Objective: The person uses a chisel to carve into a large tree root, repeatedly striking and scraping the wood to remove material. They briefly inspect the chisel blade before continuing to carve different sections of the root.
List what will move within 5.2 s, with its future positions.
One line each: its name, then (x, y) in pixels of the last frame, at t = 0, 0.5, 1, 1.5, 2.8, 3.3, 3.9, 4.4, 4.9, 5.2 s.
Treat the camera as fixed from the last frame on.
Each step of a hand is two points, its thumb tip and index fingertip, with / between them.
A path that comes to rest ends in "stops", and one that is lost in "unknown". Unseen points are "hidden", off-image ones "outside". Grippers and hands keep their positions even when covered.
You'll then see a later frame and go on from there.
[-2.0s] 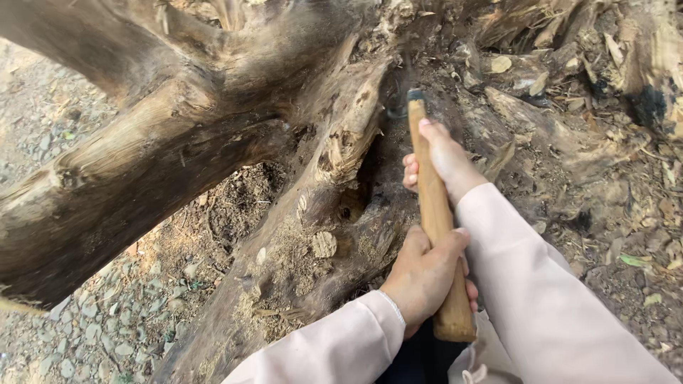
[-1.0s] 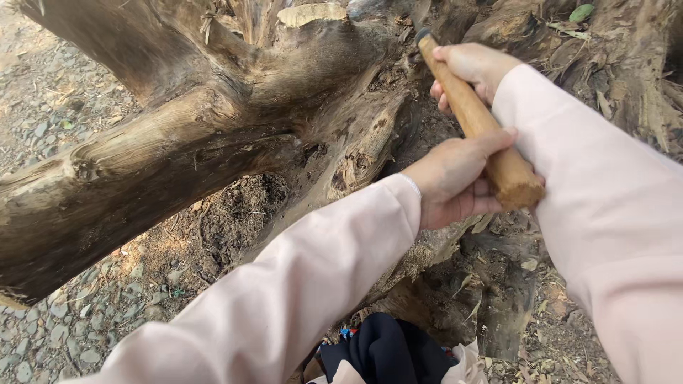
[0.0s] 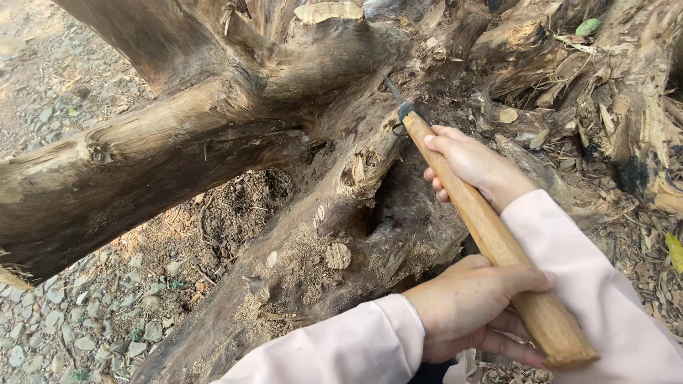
wooden-handled chisel: (467, 205) (453, 213) (441, 181) (436, 167) (474, 200) (436, 171) (458, 198) (478, 189) (440, 201) (466, 202)
left hand: (542, 277)/(545, 290) (537, 287)/(541, 293) (473, 192)/(484, 242) (450, 168)/(474, 196) (504, 216)/(541, 241) (469, 182)/(508, 202) (502, 220)/(518, 244) (504, 200)/(540, 231) (464, 223)/(490, 250) (501, 223)/(510, 248)
right hand: (430, 140)/(428, 131) (423, 152)/(417, 147) (430, 124)/(409, 142) (421, 111)/(404, 128) (434, 147)/(414, 145) (409, 118)/(398, 135) (429, 141)/(418, 159) (440, 123)/(426, 138) (421, 138)/(410, 143) (441, 134)/(422, 148)

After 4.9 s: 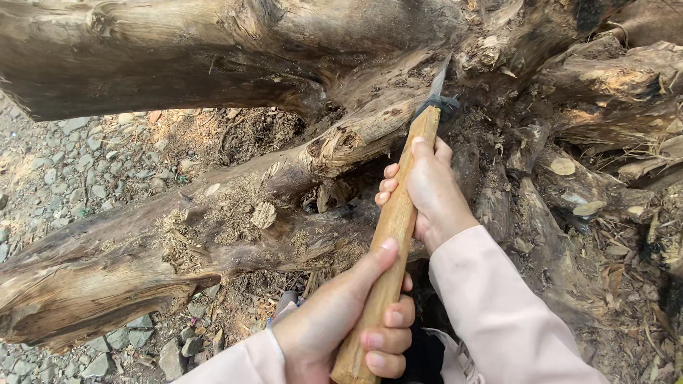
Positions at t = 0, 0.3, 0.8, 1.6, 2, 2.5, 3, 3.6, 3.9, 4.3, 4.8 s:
wooden-handled chisel: (400, 213) (429, 227) (400, 231) (286, 135) (272, 124) (282, 124) (335, 181) (334, 139) (358, 192) (371, 194) (381, 204)
left hand: (396, 245)/(408, 284) (439, 265)/(439, 293) (401, 271)/(417, 317) (189, 162)/(240, 184) (150, 142)/(188, 162) (177, 134)/(192, 161) (269, 256)/(278, 212) (243, 180)/(277, 190) (321, 264)/(331, 252) (343, 266)/(353, 256) (372, 284)/(359, 276)
right hand: (424, 142)/(415, 143) (447, 147)/(424, 154) (418, 156)/(397, 164) (348, 83)/(340, 93) (318, 89)/(317, 98) (325, 96)/(323, 105) (386, 132)/(358, 146) (387, 99)/(372, 107) (409, 126)/(377, 143) (419, 125)/(389, 143) (425, 134)/(387, 145)

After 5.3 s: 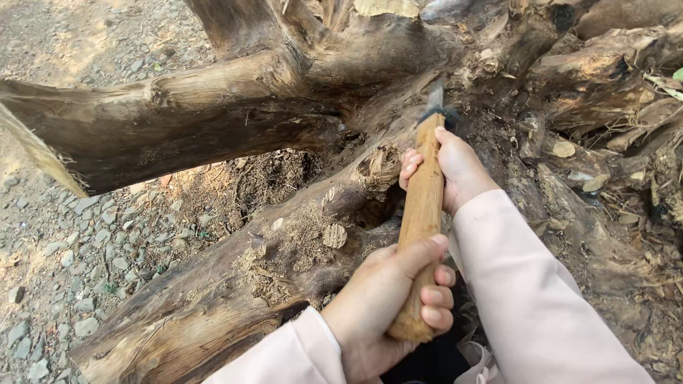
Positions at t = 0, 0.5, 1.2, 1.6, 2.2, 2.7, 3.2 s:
wooden-handled chisel: (425, 192) (348, 189) (317, 220) (354, 225) (400, 272) (488, 370) outside
left hand: (458, 232)/(453, 251) (336, 212)/(341, 226) (326, 223)/(330, 230) (350, 293)/(346, 300) outside/(433, 354) outside outside
right hand: (429, 131)/(403, 151) (355, 156)/(353, 166) (317, 187)/(304, 199) (366, 165)/(352, 179) (407, 193)/(378, 211) (471, 281)/(458, 297) (466, 313)/(436, 311)

